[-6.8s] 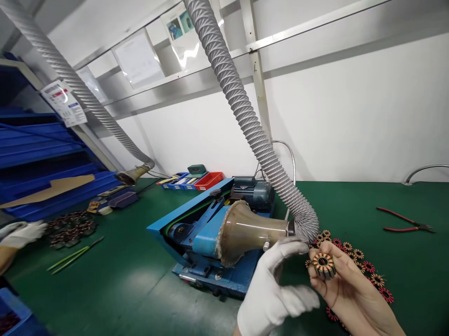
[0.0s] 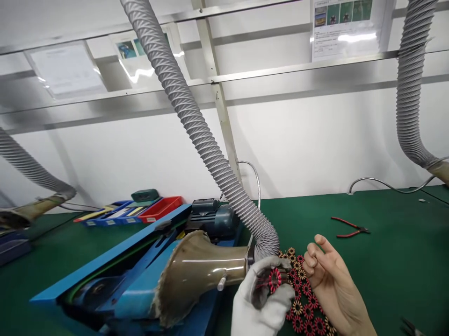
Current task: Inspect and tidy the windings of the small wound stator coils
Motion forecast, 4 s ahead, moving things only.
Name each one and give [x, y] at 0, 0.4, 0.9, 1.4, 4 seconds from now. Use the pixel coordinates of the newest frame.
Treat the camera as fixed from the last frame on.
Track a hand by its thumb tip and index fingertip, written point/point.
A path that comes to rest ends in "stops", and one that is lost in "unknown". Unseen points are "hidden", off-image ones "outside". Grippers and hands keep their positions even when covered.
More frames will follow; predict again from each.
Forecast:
red-wound stator coil: [274, 279] [261, 281] [263, 278] [265, 271] [285, 306]
left hand: [290, 281]/[282, 264] [277, 282]/[267, 267] [277, 278]/[270, 265] [275, 266]/[268, 261] unknown
right hand: [316, 251]/[319, 240] [302, 255]/[310, 257] [300, 255]/[304, 253] [300, 255]/[304, 256] [285, 286]/[289, 307]

